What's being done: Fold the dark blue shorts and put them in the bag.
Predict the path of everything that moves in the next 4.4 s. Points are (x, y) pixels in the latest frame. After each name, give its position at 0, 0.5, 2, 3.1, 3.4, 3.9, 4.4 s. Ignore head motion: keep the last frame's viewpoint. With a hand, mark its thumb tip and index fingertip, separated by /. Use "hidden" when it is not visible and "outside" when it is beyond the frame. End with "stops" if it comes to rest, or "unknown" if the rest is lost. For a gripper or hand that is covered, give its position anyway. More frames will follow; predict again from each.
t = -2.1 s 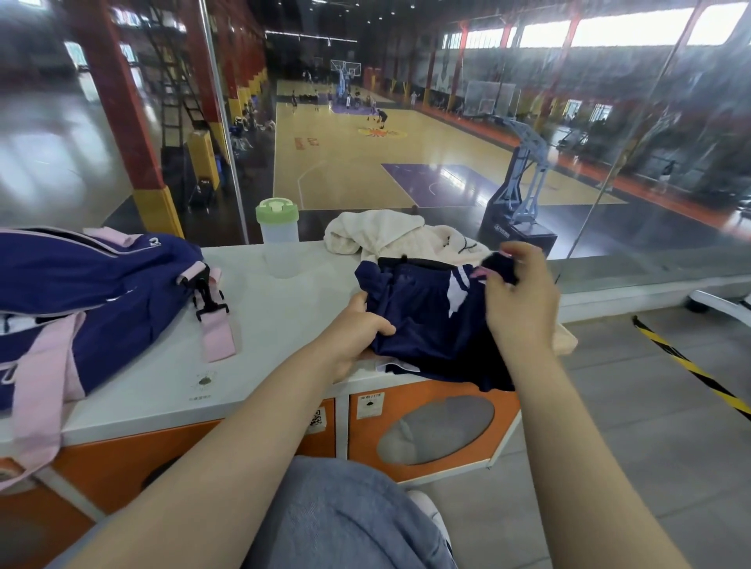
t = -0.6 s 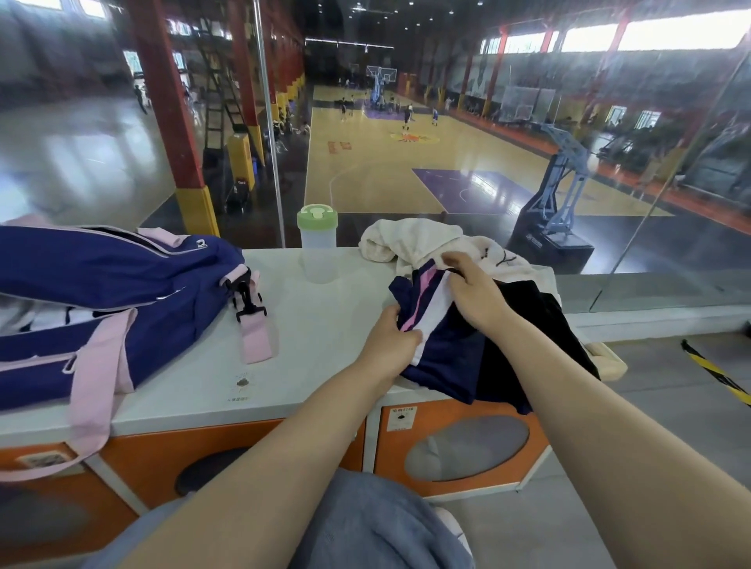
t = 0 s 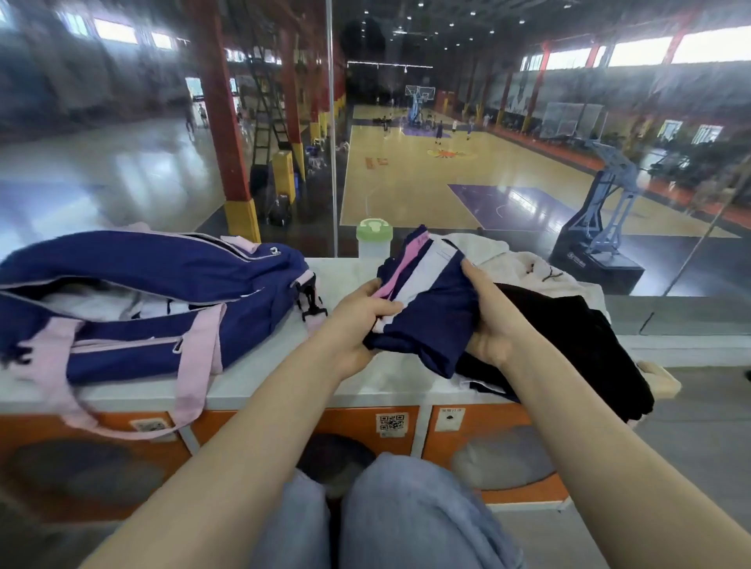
dark blue shorts with white and pink stripes: (428, 303) (244, 309) (157, 304) (221, 261) (229, 265) (235, 247) (237, 257)
blue duffel bag with pink straps: (153, 305) (153, 305) (158, 296) (159, 290) (164, 294) (169, 285) (161, 276)
left hand: (400, 314)/(404, 283) (221, 262)/(245, 283) (123, 289)/(137, 281) (224, 261)/(213, 235) (246, 278)/(225, 253) (266, 271)/(247, 253) (259, 292)/(246, 263)
right hand: (455, 260)/(432, 276) (254, 260)/(261, 254) (227, 224)/(206, 235) (241, 232)/(222, 210) (252, 256)/(244, 254) (266, 271)/(260, 285) (252, 241)/(261, 225)

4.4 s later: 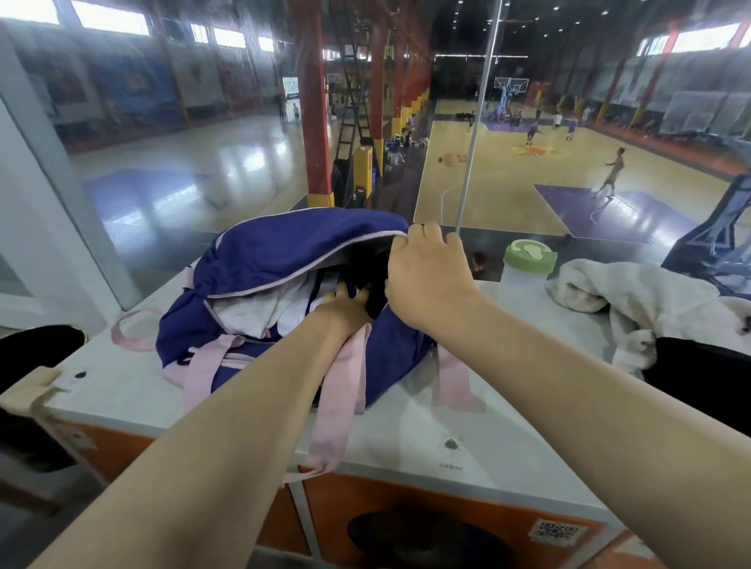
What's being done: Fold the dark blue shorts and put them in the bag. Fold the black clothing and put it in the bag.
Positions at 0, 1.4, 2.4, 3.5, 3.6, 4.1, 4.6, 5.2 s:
black clothing: (704, 375) outside outside outside outside outside outside outside
blue duffel bag with pink straps: (296, 307) (333, 307) stops
left hand: (380, 320)/(365, 282) (727, 448)/(680, 397) outside (735, 501)/outside (729, 498)/outside (711, 466)/(708, 413) (725, 451)/(710, 483) (719, 399)/(735, 423)
right hand: (395, 267)/(406, 247) outside outside outside outside outside outside outside/(711, 430)

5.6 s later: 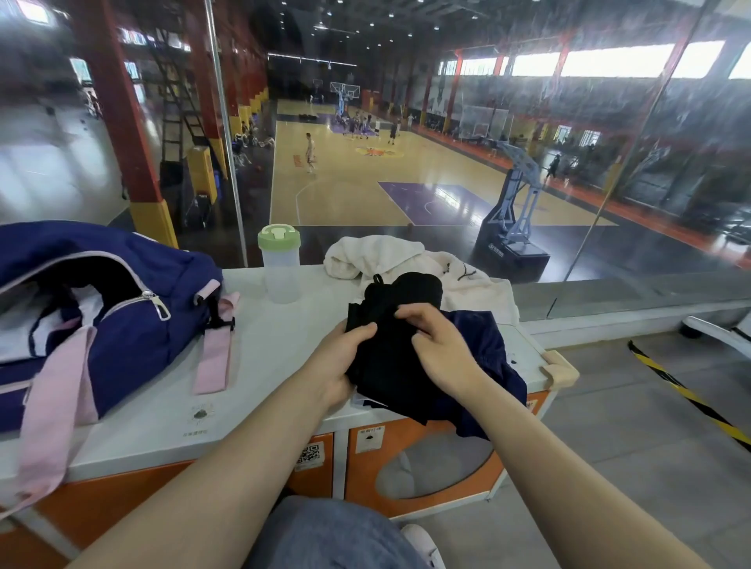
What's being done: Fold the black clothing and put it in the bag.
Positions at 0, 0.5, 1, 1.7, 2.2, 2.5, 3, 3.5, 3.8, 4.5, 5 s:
black clothing: (394, 346) (401, 319) (336, 313) (5, 352) (11, 399) (28, 387) (82, 328) (70, 338) (87, 344) outside (12, 336)
blue duffel bag with pink straps: (94, 317) (94, 317) (94, 317) (94, 317) (64, 332) (59, 325) (45, 322) (42, 326) (34, 331) (10, 329) (54, 329)
left hand: (379, 324)/(383, 315) (374, 310)/(381, 296) (313, 267)/(296, 278) outside outside outside (3, 301)/outside (77, 286)/(76, 261) (89, 289)/(84, 266) (62, 328)/(73, 301) (245, 321)/(230, 307)
right hand: (418, 339)/(393, 313) (421, 279)/(407, 294) (340, 257)/(350, 265) outside (35, 257)/outside (1, 178)/(16, 186) (1, 174)/outside (5, 190)/outside (6, 206)/outside (90, 270)/(73, 235) (351, 323)/(348, 291)

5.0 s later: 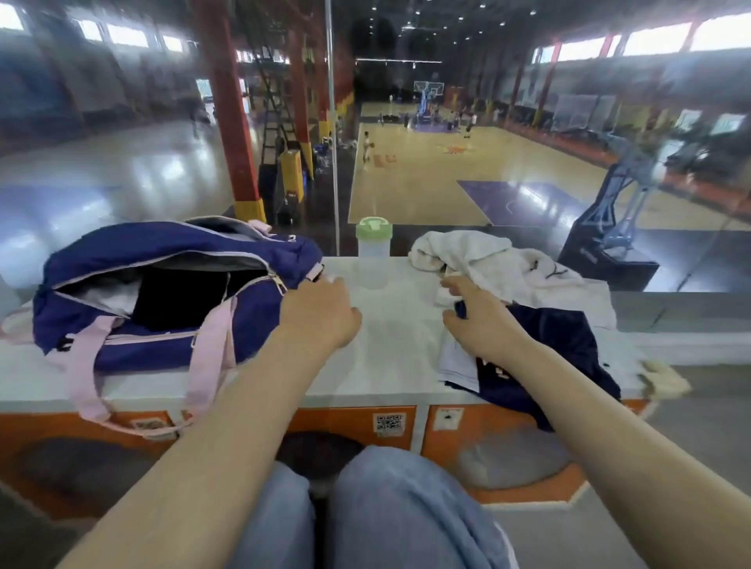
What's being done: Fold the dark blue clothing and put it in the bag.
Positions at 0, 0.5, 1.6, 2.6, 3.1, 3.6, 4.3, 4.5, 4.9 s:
dark blue clothing with white lettering: (546, 352) (533, 364) (532, 356) (481, 353) (469, 359) (430, 316) (202, 276) (139, 273) (137, 332)
left hand: (352, 300)/(338, 288) (497, 335)/(454, 317) (507, 364)/(509, 340) (475, 337)/(456, 322) (438, 358)/(438, 320) (380, 340)/(409, 310) (183, 267)/(162, 222) (118, 273)/(88, 230) (118, 313)/(126, 289)
right hand: (444, 310)/(442, 280) (586, 351)/(626, 362) (560, 341)/(573, 333) (491, 340)/(503, 323) (470, 323)/(478, 336) (438, 284)/(439, 271) (204, 235)/(219, 200) (145, 246)/(162, 200) (152, 297)/(161, 269)

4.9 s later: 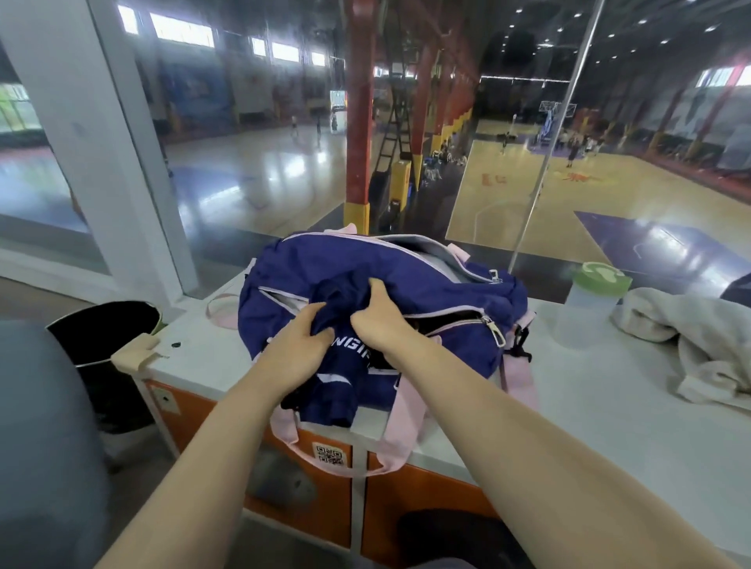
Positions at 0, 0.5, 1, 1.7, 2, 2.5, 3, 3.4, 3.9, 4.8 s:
dark blue clothing with white lettering: (338, 350) (331, 337) (349, 283) (304, 260) (293, 276) (301, 275) (310, 282) (310, 282) (310, 282) hidden
blue duffel bag with pink straps: (381, 317) (375, 308) (374, 297) (358, 304) (357, 304) (374, 309) (380, 311) (383, 314) (391, 319) (411, 337)
left hand: (330, 327)/(335, 301) (317, 317)/(345, 295) (335, 262)/(343, 240) (347, 273)/(341, 266) (362, 296)/(350, 269) (358, 315)/(353, 299) (287, 302)/(276, 309) (261, 327)/(304, 329) (302, 322)/(268, 311) (342, 327)/(357, 323)
right hand: (355, 313)/(361, 282) (357, 245)/(341, 217) (382, 225)/(376, 200) (381, 252)/(364, 231) (380, 259)/(365, 242) (373, 339)/(395, 340) (371, 342)/(357, 342) (397, 353)/(368, 361) (473, 333)/(471, 344) (508, 340)/(486, 312)

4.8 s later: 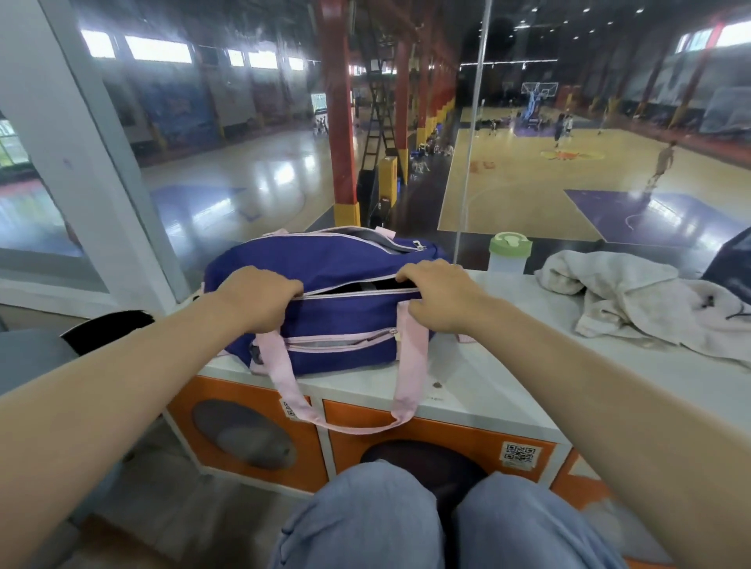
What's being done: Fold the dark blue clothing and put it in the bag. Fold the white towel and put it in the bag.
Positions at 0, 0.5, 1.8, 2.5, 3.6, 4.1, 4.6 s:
white towel: (640, 300) (640, 300) (615, 339) (605, 320) (575, 319) (585, 342) (580, 349)
left hand: (282, 301)/(297, 298) (484, 301)/(497, 279) (561, 346)/(579, 326) (543, 310)/(560, 280) (484, 215)/(499, 213) (528, 412)/(536, 382) (515, 378)/(524, 375)
right hand: (410, 298)/(396, 279) (585, 311)/(579, 286) (611, 374)/(592, 358) (713, 190)/(686, 185) (743, 280)/(711, 275) (625, 360)/(630, 355) (718, 290)/(723, 288)

